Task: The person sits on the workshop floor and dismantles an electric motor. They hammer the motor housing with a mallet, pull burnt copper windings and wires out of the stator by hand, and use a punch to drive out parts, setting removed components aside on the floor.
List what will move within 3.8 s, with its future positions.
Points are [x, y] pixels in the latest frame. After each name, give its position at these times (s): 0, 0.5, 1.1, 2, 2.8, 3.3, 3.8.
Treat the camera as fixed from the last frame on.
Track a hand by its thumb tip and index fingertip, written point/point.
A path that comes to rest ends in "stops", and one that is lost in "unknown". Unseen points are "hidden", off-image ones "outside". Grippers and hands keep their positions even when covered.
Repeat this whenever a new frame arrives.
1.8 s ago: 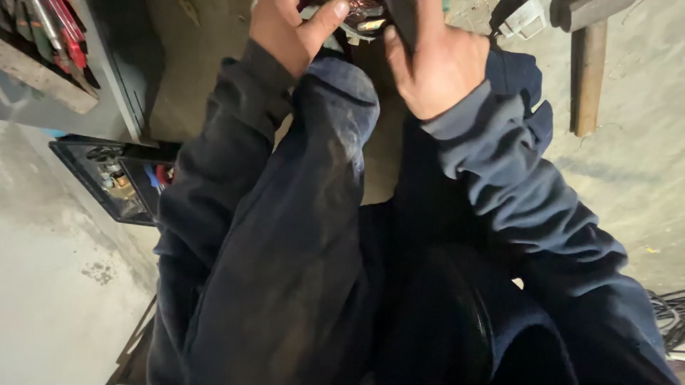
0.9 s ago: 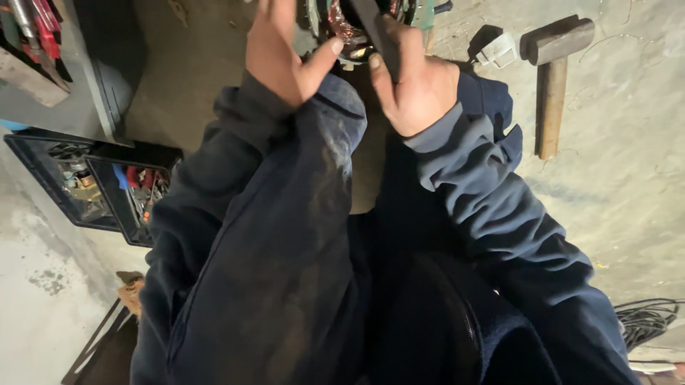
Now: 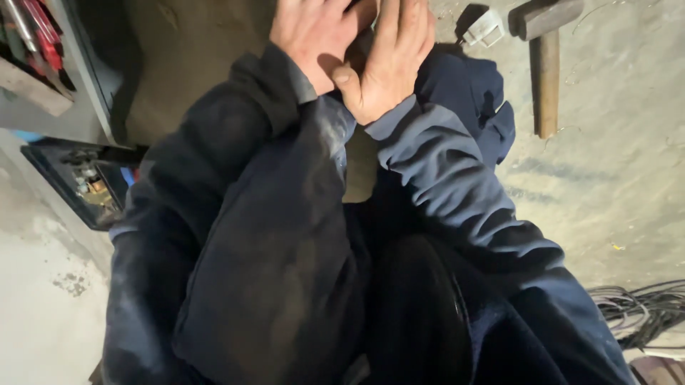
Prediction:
wooden-handled club hammer: [547, 53] [547, 53] [552, 24] [381, 22] [415, 69] [419, 99] [419, 83]
flat dark steel chisel: [362, 45] [368, 44] [376, 36] [365, 29] [374, 31] hidden hidden
left hand: [358, 35]/[370, 1] [355, 44]/outside [357, 38]/outside [341, 31]/outside [356, 44]/outside [377, 33]/outside [375, 19]/[378, 14]
right hand: [335, 73]/outside [496, 11]/outside [544, 50]/[577, 38] [489, 39]/[492, 22] [487, 48]/[499, 18] [441, 105]/[451, 90] [446, 96]/[461, 70]

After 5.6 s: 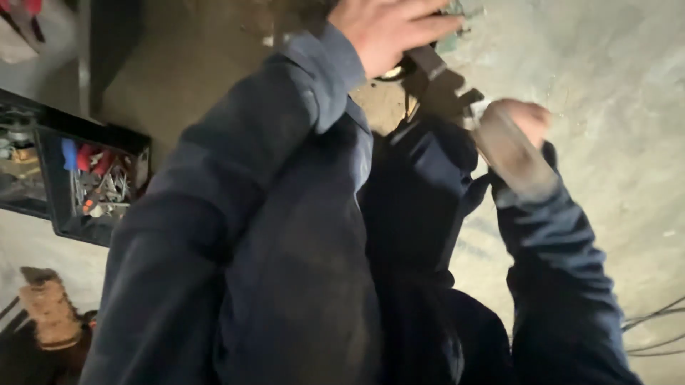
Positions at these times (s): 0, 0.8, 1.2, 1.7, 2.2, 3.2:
wooden-handled club hammer: [514, 152] [451, 86] [505, 119] [510, 137] [515, 136] [515, 136]
flat dark steel chisel: [426, 60] [410, 69] [400, 75] [311, 145] [319, 67] [387, 48]
green electric motor housing with stator: [405, 32] [405, 32] [405, 32] [405, 32] [395, 46] [400, 31]
bundle of burnt copper windings: [407, 6] [407, 6] [407, 6] [407, 6] [379, 47] [386, 19]
right hand: [471, 106]/[480, 111] [449, 108]/[457, 84] [474, 120]/[479, 108] [482, 154]/[493, 146] unknown

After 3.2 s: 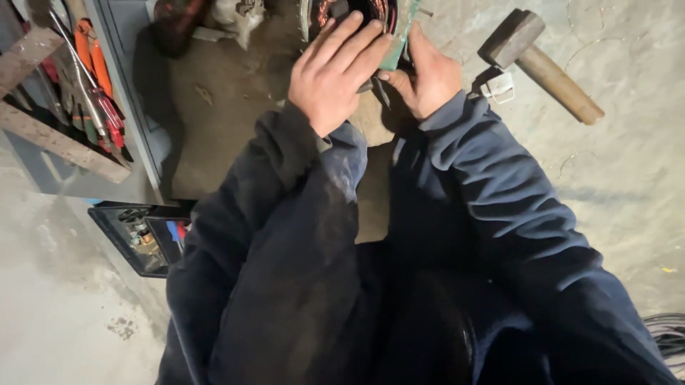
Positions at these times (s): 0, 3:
wooden-handled club hammer: [533, 61] [527, 23]
right hand: [380, 75]/[412, 16] [534, 51]/[548, 26]

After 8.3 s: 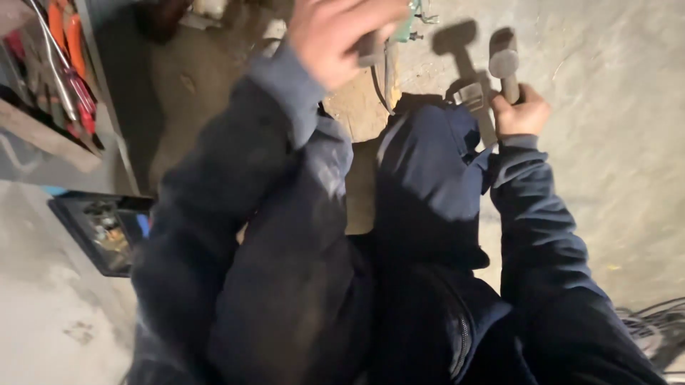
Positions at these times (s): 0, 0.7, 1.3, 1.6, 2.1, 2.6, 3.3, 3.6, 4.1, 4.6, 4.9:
wooden-handled club hammer: [506, 75] [561, 94] [525, 91] stops
flat dark steel chisel: [369, 47] [235, 25] [256, 37] [266, 43] [282, 52] stops
green electric motor housing with stator: [380, 21] outside [377, 27] [389, 26] [414, 45] [373, 66] [380, 69] [368, 68] stops
bundle of burnt copper windings: hidden outside hidden hidden hidden hidden hidden hidden hidden [373, 62] [368, 67]
left hand: [387, 28]/[399, 10] [224, 32]/outside [362, 64]/[355, 38] [377, 62]/[368, 43] outside [360, 25]/[369, 18] [402, 32]/[399, 17] [383, 27]/[379, 21] [370, 28]/[363, 21] [362, 21]/[351, 19] [368, 13]/[357, 13]
right hand: [495, 93]/[508, 89] [542, 81]/[590, 77] [420, 63]/[405, 30] [412, 41]/[407, 20] [406, 79]/[415, 64] [398, 93]/[381, 78] [377, 77]/[408, 88] [375, 70]/[387, 86] [366, 86]/[400, 67] [372, 93]/[376, 98] [366, 94]/[377, 114]

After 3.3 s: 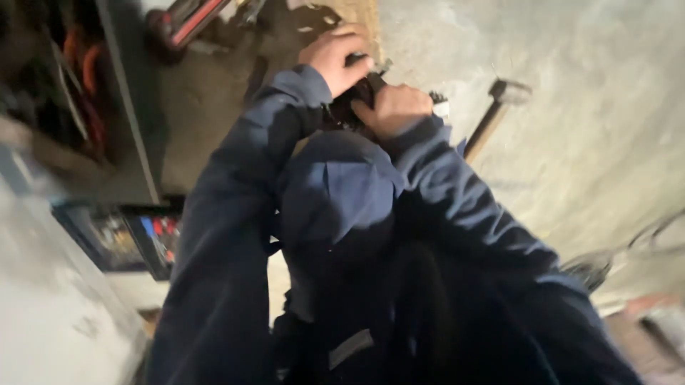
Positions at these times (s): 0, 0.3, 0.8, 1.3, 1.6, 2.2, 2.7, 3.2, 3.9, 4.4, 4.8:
green electric motor housing with stator: [359, 94] [350, 92] [346, 96] [350, 93] [349, 95] [357, 79] [360, 99] [347, 126] [357, 134] [369, 124] [381, 129]
bundle of burnt copper windings: hidden hidden hidden [352, 88] [347, 94] [358, 85] [361, 106] [352, 124] [368, 149] [363, 105] [373, 116]
left hand: [370, 63]/[366, 50] [358, 56]/[353, 50] [345, 59]/[338, 53] [336, 54]/[327, 53] [340, 47]/[331, 48] [335, 40]/[329, 41] [345, 55]/[338, 58] [326, 111]/[324, 86] [370, 140]/[378, 106] [354, 99]/[348, 83] [362, 123]/[354, 106]
right hand: [352, 106]/[384, 111] [351, 98]/[366, 110] [345, 114]/[375, 91] [354, 117]/[359, 120] [349, 118]/[362, 134] [364, 111]/[381, 119] [371, 82]/[364, 103] [407, 120]/[392, 99] [371, 155]/[375, 143] [399, 126]/[405, 123] [431, 111]/[439, 112]

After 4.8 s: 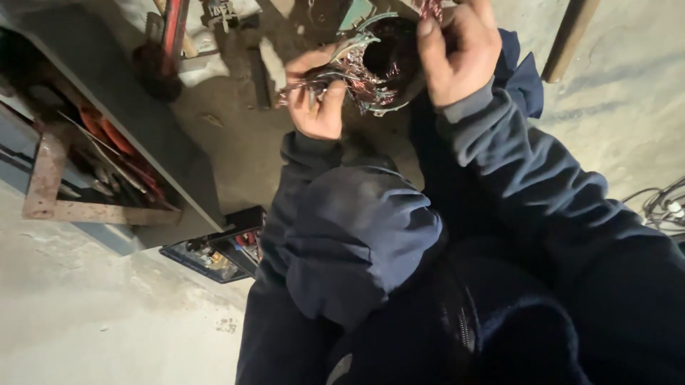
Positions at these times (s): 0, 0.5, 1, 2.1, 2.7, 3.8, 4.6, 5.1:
green electric motor housing with stator: [377, 62] [375, 67] [366, 71] [370, 73] [374, 80] [379, 58] [371, 78] [366, 79]
bundle of burnt copper windings: [348, 75] [341, 72] [338, 71] [334, 75] [356, 85] [345, 64] [361, 80] [373, 81]
left hand: [341, 85]/[324, 62] [341, 60]/[333, 42] [335, 50]/[324, 36] [327, 65]/[316, 52] [305, 82]/[304, 54] [323, 60]/[322, 47] unknown
right hand: [424, 32]/[439, 26] [404, 108]/[386, 93] [407, 67]/[403, 72] [409, 92]/[411, 93] [456, 44]/[441, 57] [386, 86]/[386, 74] [379, 67]/[381, 11] [387, 139]/[375, 125]

